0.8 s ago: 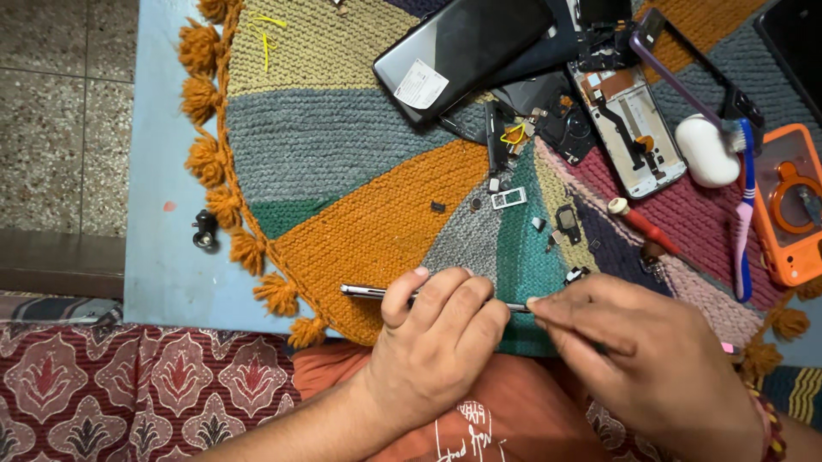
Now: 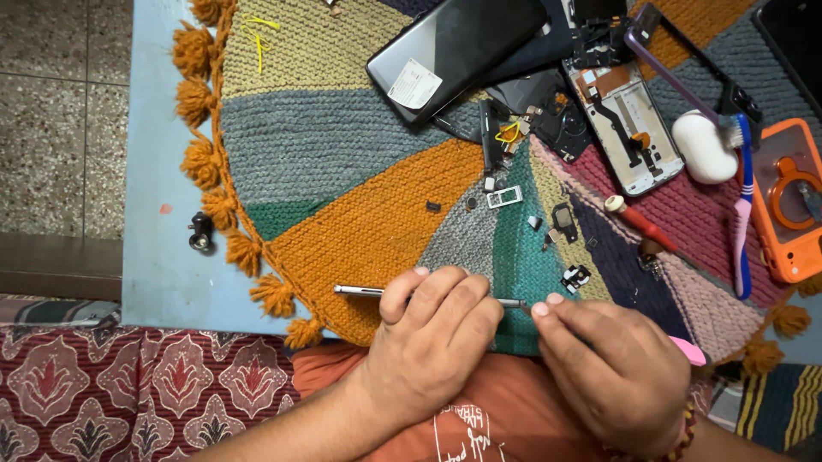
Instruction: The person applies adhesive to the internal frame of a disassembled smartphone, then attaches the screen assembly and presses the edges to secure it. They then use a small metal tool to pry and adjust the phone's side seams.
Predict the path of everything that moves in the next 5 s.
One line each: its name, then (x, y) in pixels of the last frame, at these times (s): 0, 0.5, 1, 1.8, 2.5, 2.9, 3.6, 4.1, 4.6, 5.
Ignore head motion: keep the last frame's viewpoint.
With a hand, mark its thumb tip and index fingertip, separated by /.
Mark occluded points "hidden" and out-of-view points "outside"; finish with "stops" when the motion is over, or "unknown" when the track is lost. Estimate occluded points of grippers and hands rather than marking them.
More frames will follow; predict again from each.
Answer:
black smartphone with silver edges: (428, 298) (422, 296) (424, 301) (424, 301) (423, 304) (422, 296) (406, 278) (488, 312) (501, 318) (510, 318)
pink-handled pry tool: (614, 330) (621, 334) (619, 326) (597, 329) (584, 325) (578, 319) (567, 286) (581, 256) (575, 258) (567, 260)
left hand: (489, 324)/(496, 302) (479, 329)/(489, 301) (486, 331)/(491, 310) (484, 330)/(488, 310) (485, 327)/(489, 307) (485, 325)/(488, 305) (467, 331)/(482, 258) (542, 387)/(495, 255) (539, 396)/(487, 254) (528, 373)/(491, 255)
right hand: (542, 331)/(542, 310) (537, 329)/(531, 303) (545, 333)/(530, 304) (550, 329)/(534, 309) (537, 331)/(523, 317) (533, 320)/(524, 308) (519, 279)/(504, 271) (561, 254)/(571, 215) (569, 405)/(549, 269) (554, 391)/(523, 267)

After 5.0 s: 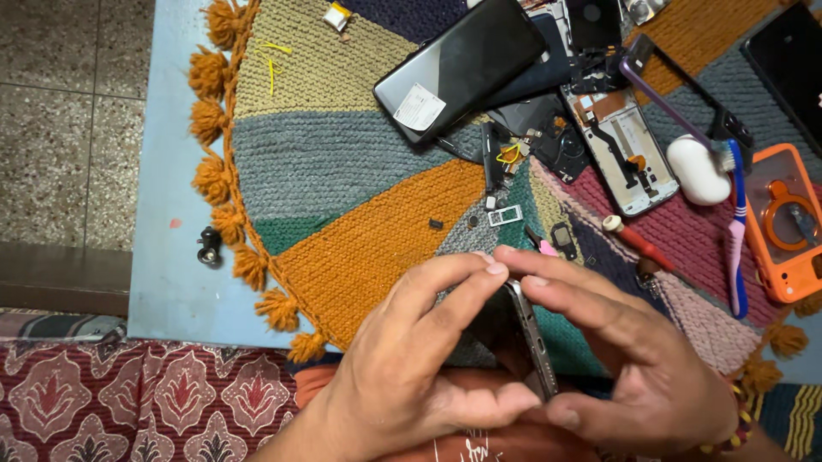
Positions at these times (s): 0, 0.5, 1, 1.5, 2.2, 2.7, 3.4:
black smartphone with silver edges: (511, 336) (489, 313) (492, 320) (497, 312) (495, 305) (499, 322) (506, 326)
left hand: (529, 390)/(492, 275) (527, 378)/(466, 246) (527, 369)/(494, 293) (542, 357)/(517, 308) (527, 360)/(499, 295) (516, 391)/(508, 337) (484, 389)/(469, 318)
right hand: (554, 409)/(523, 285) (566, 342)/(564, 296) (546, 386)/(548, 339) (559, 374)/(541, 330) (543, 364)/(537, 326) (529, 410)/(521, 268) (528, 399)/(516, 265)

